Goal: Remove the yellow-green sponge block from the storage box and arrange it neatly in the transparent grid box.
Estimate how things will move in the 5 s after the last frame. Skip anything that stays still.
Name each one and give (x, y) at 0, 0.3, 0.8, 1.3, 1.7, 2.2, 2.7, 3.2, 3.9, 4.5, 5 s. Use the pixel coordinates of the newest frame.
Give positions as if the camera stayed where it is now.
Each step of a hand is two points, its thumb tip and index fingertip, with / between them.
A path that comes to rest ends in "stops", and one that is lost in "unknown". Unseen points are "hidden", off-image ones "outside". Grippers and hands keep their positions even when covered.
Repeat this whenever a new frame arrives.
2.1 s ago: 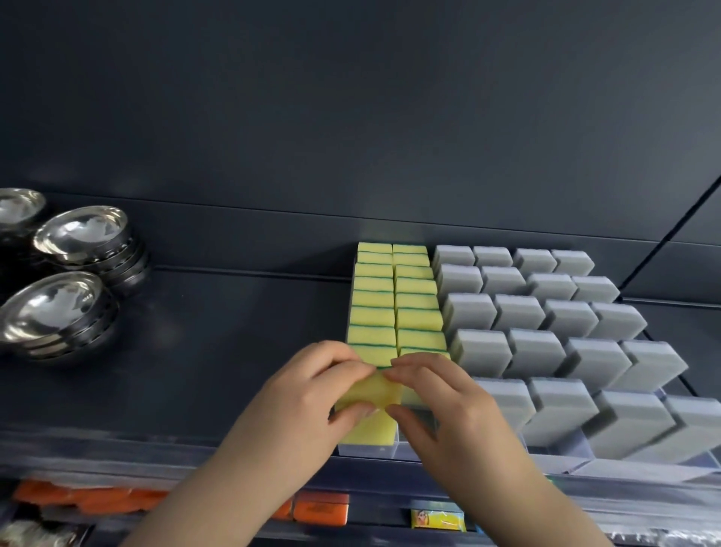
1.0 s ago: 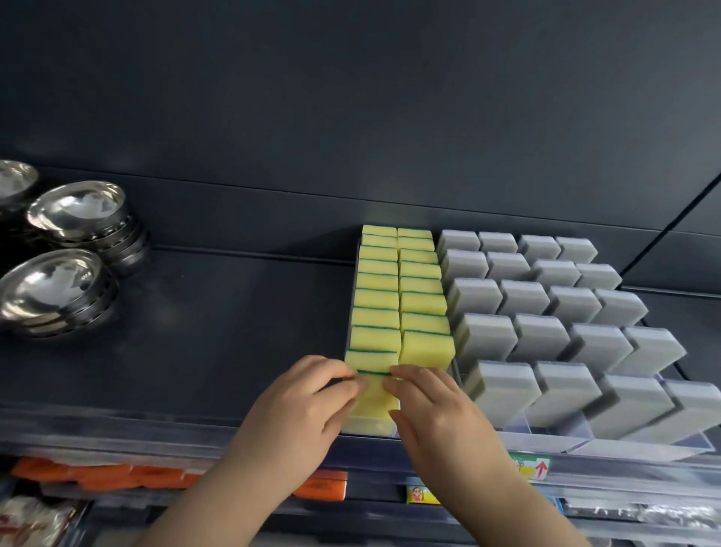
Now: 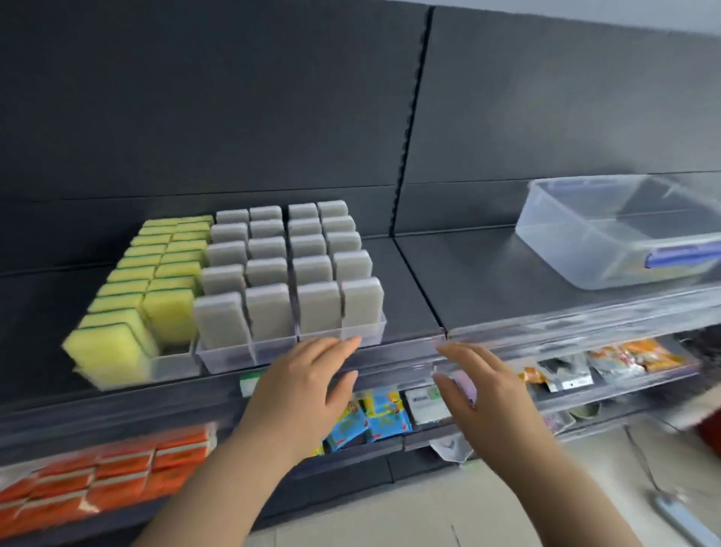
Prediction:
yellow-green sponge: hidden hidden hidden (684, 242) (684, 242) (692, 248) (684, 212) outside (717, 196) (710, 194) outside
yellow-green sponge: hidden hidden hidden (645, 260) (645, 260) (645, 260) (645, 260) (647, 261) (659, 220) (646, 215) (656, 184)
left hand: (351, 370)/(357, 342) (478, 422)/(476, 381) (566, 339)/(561, 324) (622, 233)/(622, 218) (640, 191)/(635, 182) (657, 190)/(644, 181) (681, 198)/(659, 201) (645, 260)/(635, 258) (657, 219)/(652, 203) (644, 213)/(643, 199) (654, 189)/(648, 168)
right hand: (434, 377)/(433, 349) (561, 455)/(553, 419) (623, 357)/(617, 335) (704, 267)/(703, 253) (703, 195)/(696, 186) (695, 260)/(656, 252) (667, 223)/(656, 213) (709, 205)/(695, 193) (693, 199)/(691, 194) (693, 218)/(680, 199) (718, 173)/(711, 167)

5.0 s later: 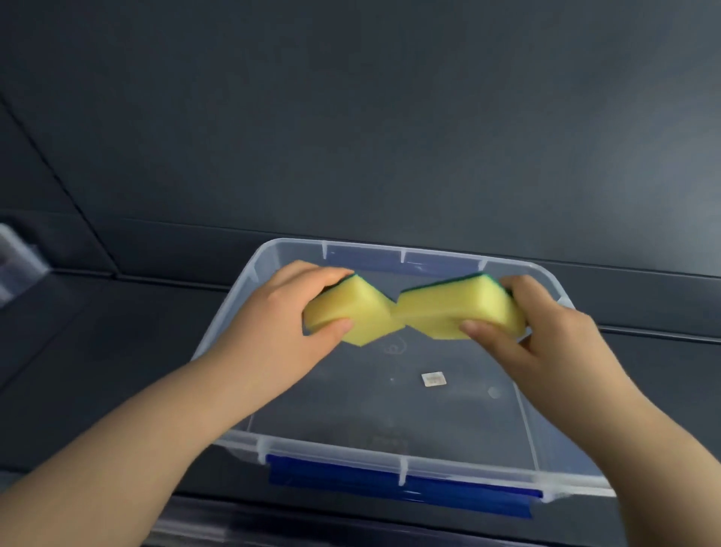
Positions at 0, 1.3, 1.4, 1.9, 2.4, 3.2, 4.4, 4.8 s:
yellow-green sponge: (460, 307) outside outside outside outside outside hidden hidden
yellow-green sponge: (353, 310) outside outside outside outside outside outside outside
left hand: (349, 320)/(354, 272) outside outside outside outside outside outside outside
right hand: (465, 327)/(486, 304) outside outside outside outside outside outside outside

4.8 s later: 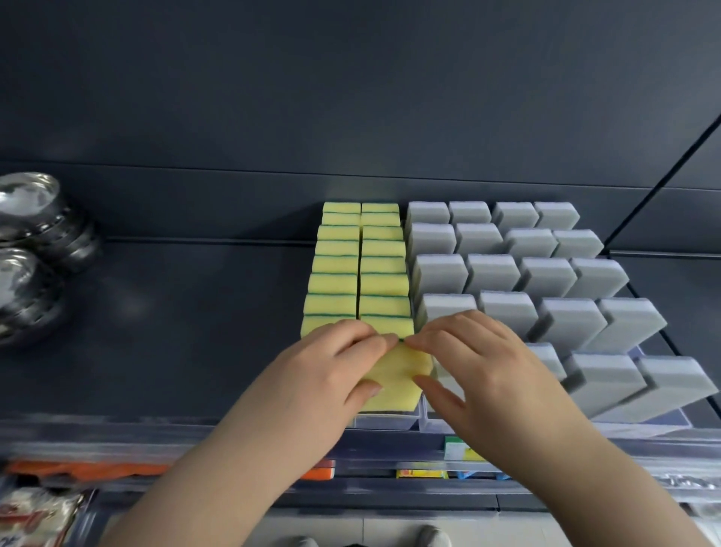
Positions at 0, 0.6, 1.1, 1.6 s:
yellow-green sponge: (393, 376) (389, 392) (392, 393) (405, 404)
left hand: (376, 399)/(396, 342) (369, 403)/(373, 383) (383, 386)/(381, 374) (391, 371)/(396, 352)
right hand: (422, 378)/(411, 342) (423, 398)/(417, 381) (416, 400)/(417, 386) (460, 397)/(436, 361)

